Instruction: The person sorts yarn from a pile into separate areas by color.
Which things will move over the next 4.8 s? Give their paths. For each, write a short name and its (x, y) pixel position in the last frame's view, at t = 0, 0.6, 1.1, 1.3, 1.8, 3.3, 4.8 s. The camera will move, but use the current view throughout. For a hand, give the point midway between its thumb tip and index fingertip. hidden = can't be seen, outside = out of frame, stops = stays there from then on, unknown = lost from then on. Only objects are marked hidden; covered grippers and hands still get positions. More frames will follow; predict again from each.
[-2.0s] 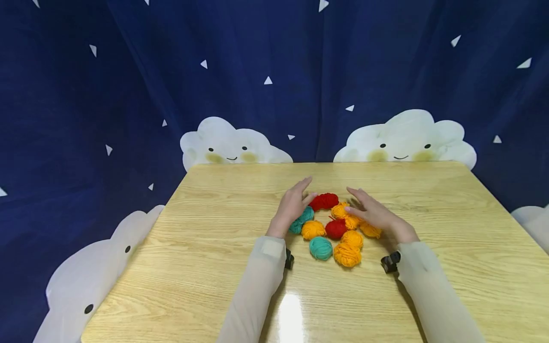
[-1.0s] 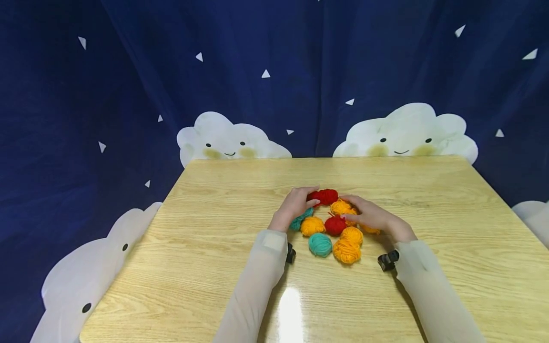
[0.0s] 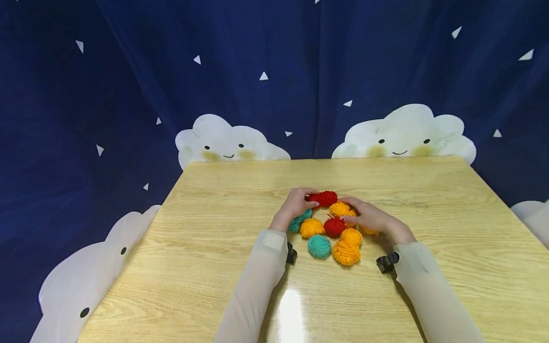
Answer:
oblong red yarn skein: (322, 199) (321, 198) (318, 194) (318, 194) (315, 193) (290, 191) (263, 191)
left hand: (321, 197) (319, 195) (317, 191) (317, 191) (313, 190) (288, 189) (261, 190)

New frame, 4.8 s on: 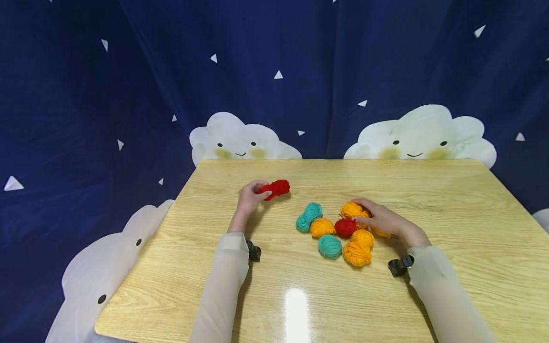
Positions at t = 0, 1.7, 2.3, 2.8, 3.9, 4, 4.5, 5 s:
oblong red yarn skein: (274, 190) (261, 195) stops
oblong orange yarn skein: (356, 212) (356, 212) (356, 212) (356, 211) (359, 206) (359, 206) (366, 204) (375, 201)
left hand: (273, 188) (258, 193) stops

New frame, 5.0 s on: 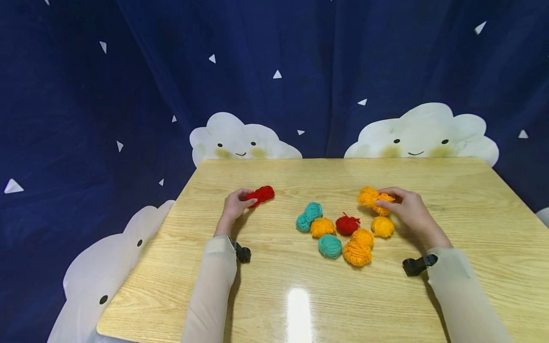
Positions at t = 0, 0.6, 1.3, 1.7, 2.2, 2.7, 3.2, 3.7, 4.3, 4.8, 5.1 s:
oblong orange yarn skein: (376, 200) (386, 199) (407, 199) (417, 200) (425, 200) (432, 201) (432, 206) stops
right hand: (378, 196) (389, 195) (411, 195) (420, 195) (429, 195) (435, 197) (435, 201) (436, 204) stops

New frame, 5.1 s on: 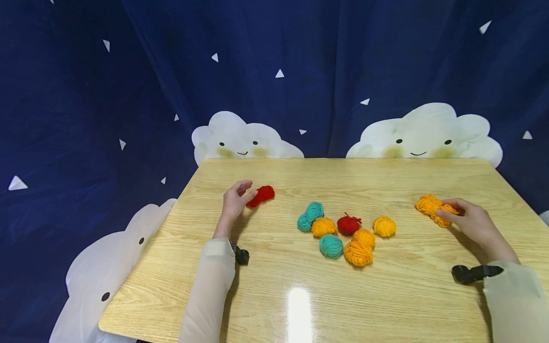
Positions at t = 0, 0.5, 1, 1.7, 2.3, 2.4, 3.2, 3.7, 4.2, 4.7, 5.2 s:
left hand: (257, 187) (263, 185) (270, 185) (287, 186) (304, 190) (306, 191) (326, 199) (339, 204) (349, 212) (354, 221) (355, 225)

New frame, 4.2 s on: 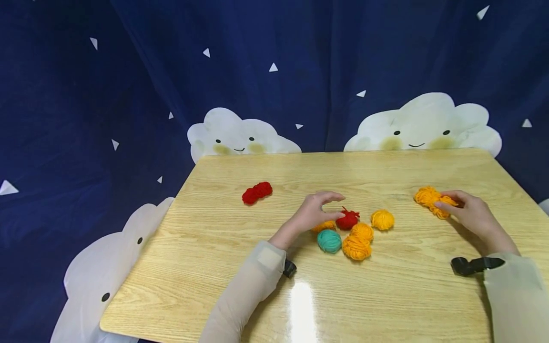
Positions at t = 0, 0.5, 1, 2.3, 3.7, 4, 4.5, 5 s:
round red yarn ball: (347, 220) (347, 220) (347, 221) (348, 213) (323, 198) (314, 195) (298, 192) (284, 190)
left hand: (347, 207) (352, 216) (353, 220) (352, 211) (325, 196) (315, 194) (300, 190) (286, 188)

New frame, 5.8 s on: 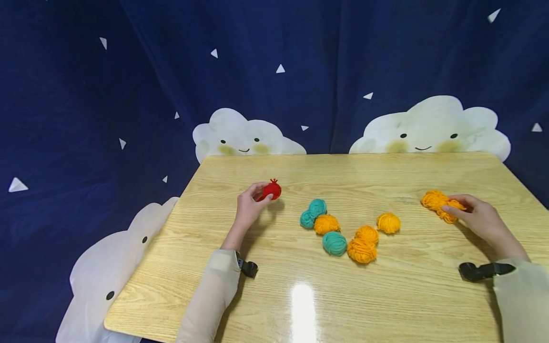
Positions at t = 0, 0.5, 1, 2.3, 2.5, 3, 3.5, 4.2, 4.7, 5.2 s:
round red yarn ball: (271, 191) (267, 196) (266, 202) (264, 204) stops
left hand: (274, 190) (270, 195) (271, 200) (266, 202) (266, 202) stops
right hand: (448, 201) (448, 202) (448, 201) (443, 195) (441, 196) (430, 201) (412, 204) (392, 214) (386, 220) (384, 223)

